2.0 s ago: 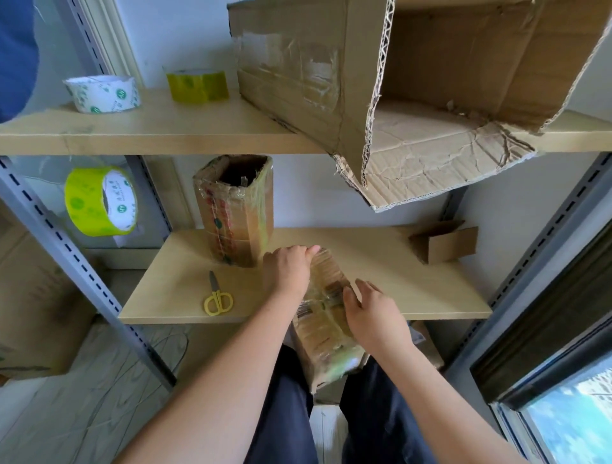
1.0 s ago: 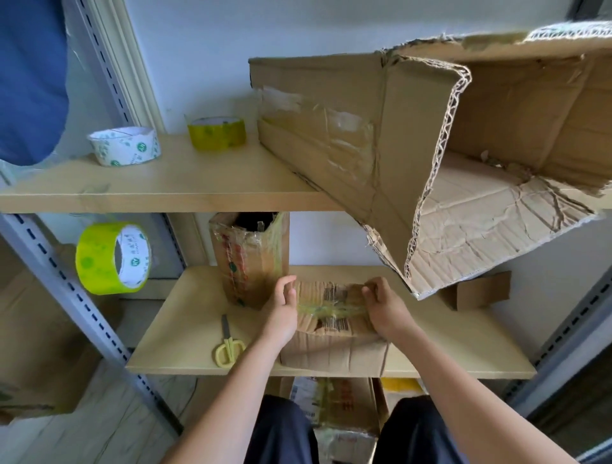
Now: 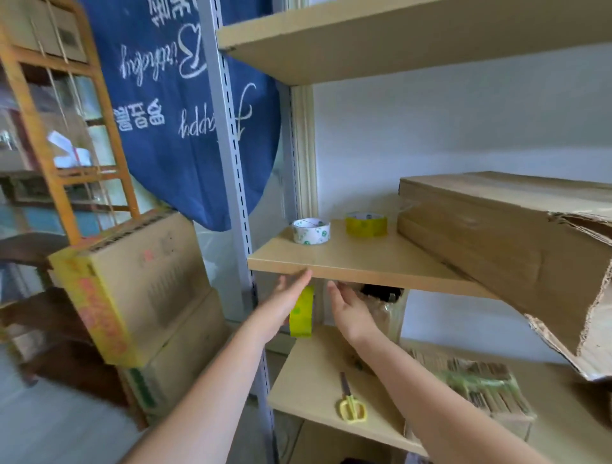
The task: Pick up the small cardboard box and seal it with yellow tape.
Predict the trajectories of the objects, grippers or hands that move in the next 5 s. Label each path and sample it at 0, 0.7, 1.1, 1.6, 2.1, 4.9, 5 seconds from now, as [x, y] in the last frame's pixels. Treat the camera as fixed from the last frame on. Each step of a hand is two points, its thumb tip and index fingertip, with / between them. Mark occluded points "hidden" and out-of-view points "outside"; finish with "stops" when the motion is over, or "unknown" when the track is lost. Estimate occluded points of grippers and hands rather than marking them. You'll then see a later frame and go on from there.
yellow tape roll: [301, 312] [296, 311] [317, 355] [412, 408] [374, 369] [426, 422] [426, 422]
left hand: [314, 261]/[298, 271] [312, 276]/[314, 281] [341, 311]/[347, 323] [441, 377]/[430, 395] [402, 349]/[372, 348] [335, 387]/[335, 390] [326, 399]/[325, 398]
right hand: [332, 280]/[329, 279] [307, 260]/[306, 268] [346, 279]/[337, 284] [464, 363]/[469, 378] [548, 379]/[538, 380] [363, 370]/[354, 365] [356, 386]/[354, 390]

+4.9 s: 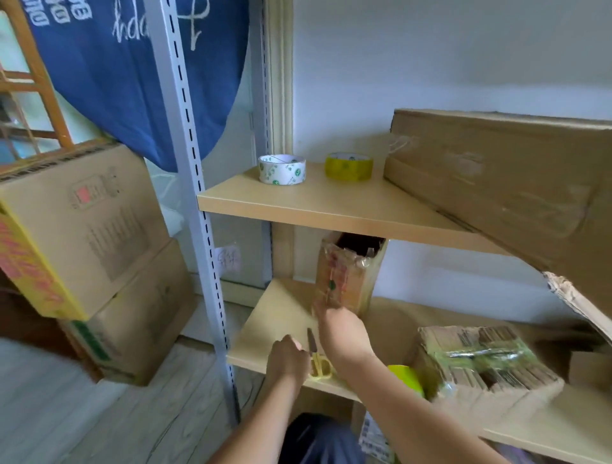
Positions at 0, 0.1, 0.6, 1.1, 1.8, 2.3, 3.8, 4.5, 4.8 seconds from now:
yellow tape roll: [406, 381] [406, 381] [406, 381] [406, 381] [393, 408] [377, 406] [323, 371] [395, 360] [402, 373]
yellow-handled scissors: [317, 358] [317, 358] [312, 354] [432, 404] [445, 420] [426, 420] [335, 337] [383, 360] [383, 360]
left hand: [301, 345]/[301, 348] [290, 357]/[290, 355] [287, 368]/[297, 360] [406, 349]/[405, 352] [413, 376]/[411, 381] [395, 378]/[393, 381] [325, 343]/[333, 348] [408, 325]/[396, 299] [412, 335]/[380, 340]
right hand: [333, 329]/[323, 323] [324, 344]/[322, 348] [323, 354]/[321, 358] [416, 404]/[444, 440] [428, 393]/[444, 448] [415, 418]/[425, 451] [354, 347]/[344, 345] [445, 313]/[446, 322] [545, 323]/[552, 334]

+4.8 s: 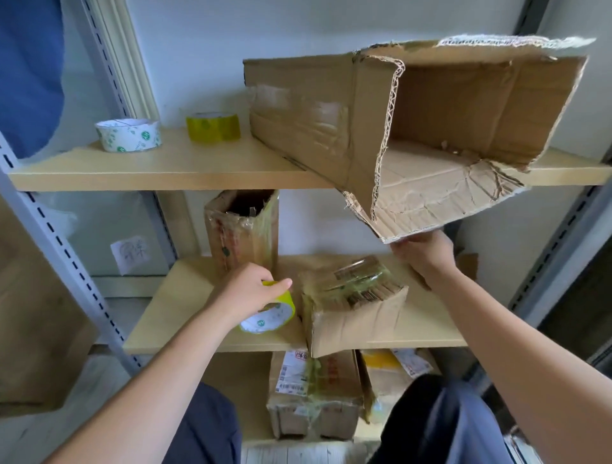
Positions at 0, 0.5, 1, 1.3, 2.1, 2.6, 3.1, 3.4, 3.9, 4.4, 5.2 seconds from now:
small taped cardboard box: [352, 304] [352, 304] [352, 304] [353, 296] [346, 283] stops
yellow tape roll: [267, 310] [279, 322] [284, 328] [283, 329] [300, 347] [306, 342] [311, 337] [310, 340] [311, 341] [251, 339] [257, 328]
yellow-handled scissors: [242, 303] [242, 303] [242, 303] [242, 303] [242, 303] [236, 301] [316, 299] [350, 323] [340, 316] [298, 340] hidden
left hand: [290, 277]/[259, 289] [303, 294]/[269, 301] [304, 293]/[285, 312] [303, 300]/[282, 313] [320, 319]/[321, 320] unknown
right hand: [395, 243]/[398, 251] [385, 273]/[399, 282] [343, 273]/[359, 284] [303, 294]/[339, 273] [279, 280]/[276, 280] [250, 304]/[257, 304] [328, 321]/[342, 333] [355, 337]/[374, 350] [341, 325]/[365, 343] [304, 347]/[309, 358] [282, 293]/[281, 304]

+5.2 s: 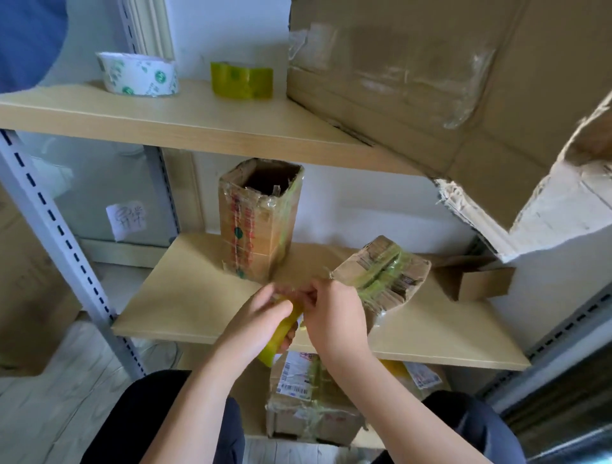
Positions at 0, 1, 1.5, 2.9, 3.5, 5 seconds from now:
yellow tape roll: [280, 335] [326, 329] [311, 338] [331, 340] stops
yellow-handled scissors: hidden [286, 303] [286, 303] [286, 303] [286, 303] [383, 334]
left hand: [290, 307]/[300, 298] [350, 288]/[341, 305] [348, 287]/[312, 311] [350, 286]/[330, 323] [343, 308]/[343, 314] [345, 307]/[349, 315]
right hand: [306, 292]/[304, 305] [415, 241]/[420, 241] [406, 235]/[411, 241] [365, 258]/[390, 252] [342, 265]/[356, 247] [371, 339]/[397, 368]

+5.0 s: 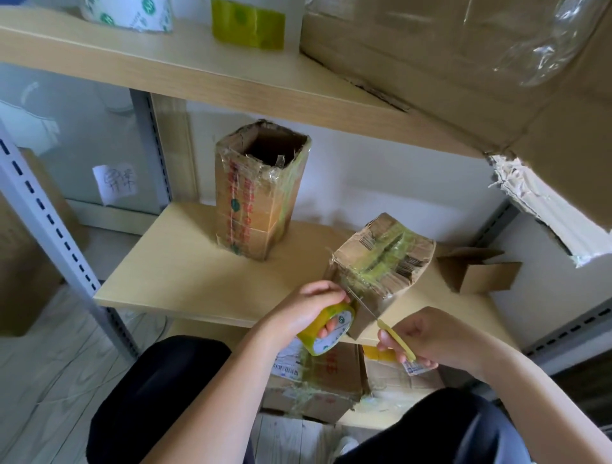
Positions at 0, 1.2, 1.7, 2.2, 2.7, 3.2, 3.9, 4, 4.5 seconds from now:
small taped cardboard box: [378, 270] [378, 270] [378, 270] [378, 270] [378, 270] [378, 270] [378, 270] [397, 279] [384, 296]
yellow tape roll: [327, 328] [254, 313] [234, 303] [202, 288] [138, 193] [147, 158] [142, 144] stops
yellow-handled scissors: [384, 327] [329, 339] [277, 283] [292, 288] stops
left hand: [344, 294]/[347, 303] [273, 277]/[276, 286] [237, 264]/[247, 275] [184, 240]/[212, 265] [132, 125]/[142, 143] [136, 77]/[150, 107] [241, 273]/[258, 273] [270, 280]/[288, 279] [345, 248]/[328, 238]
right hand: [371, 331]/[395, 362] [320, 343]/[322, 371] [302, 294]/[294, 299] [186, 239]/[203, 233] [137, 53]/[136, 66] [134, 45]/outside [327, 260]/[352, 228] [345, 268]/[373, 242] [379, 280]/[373, 252]

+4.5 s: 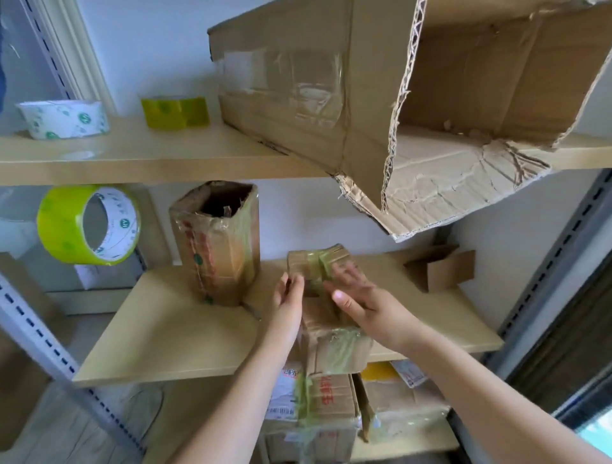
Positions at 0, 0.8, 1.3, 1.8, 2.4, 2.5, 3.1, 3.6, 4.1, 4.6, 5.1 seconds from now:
small taped cardboard box: [330, 306] [336, 309] [337, 335] [336, 368] [364, 325] [363, 323] [360, 314] [351, 312] [354, 328] [349, 331] [348, 332]
left hand: [299, 273]/[287, 268] [339, 314]/[294, 295] [341, 315]/[303, 314] [324, 314]/[312, 295] [320, 309]/[323, 319] [317, 308]/[309, 303] [322, 301]/[300, 256] [350, 272]/[344, 249] [365, 301]/[338, 294] [346, 278]/[331, 277] [325, 296]/[313, 286]
right hand: [331, 294]/[325, 271] [346, 312]/[343, 306] [353, 338]/[348, 322] [348, 359]/[348, 329] [392, 318]/[388, 350] [391, 316]/[387, 348] [379, 303]/[384, 293] [376, 298]/[391, 309] [395, 300]/[410, 300] [370, 294]/[395, 288] [358, 300]/[381, 281]

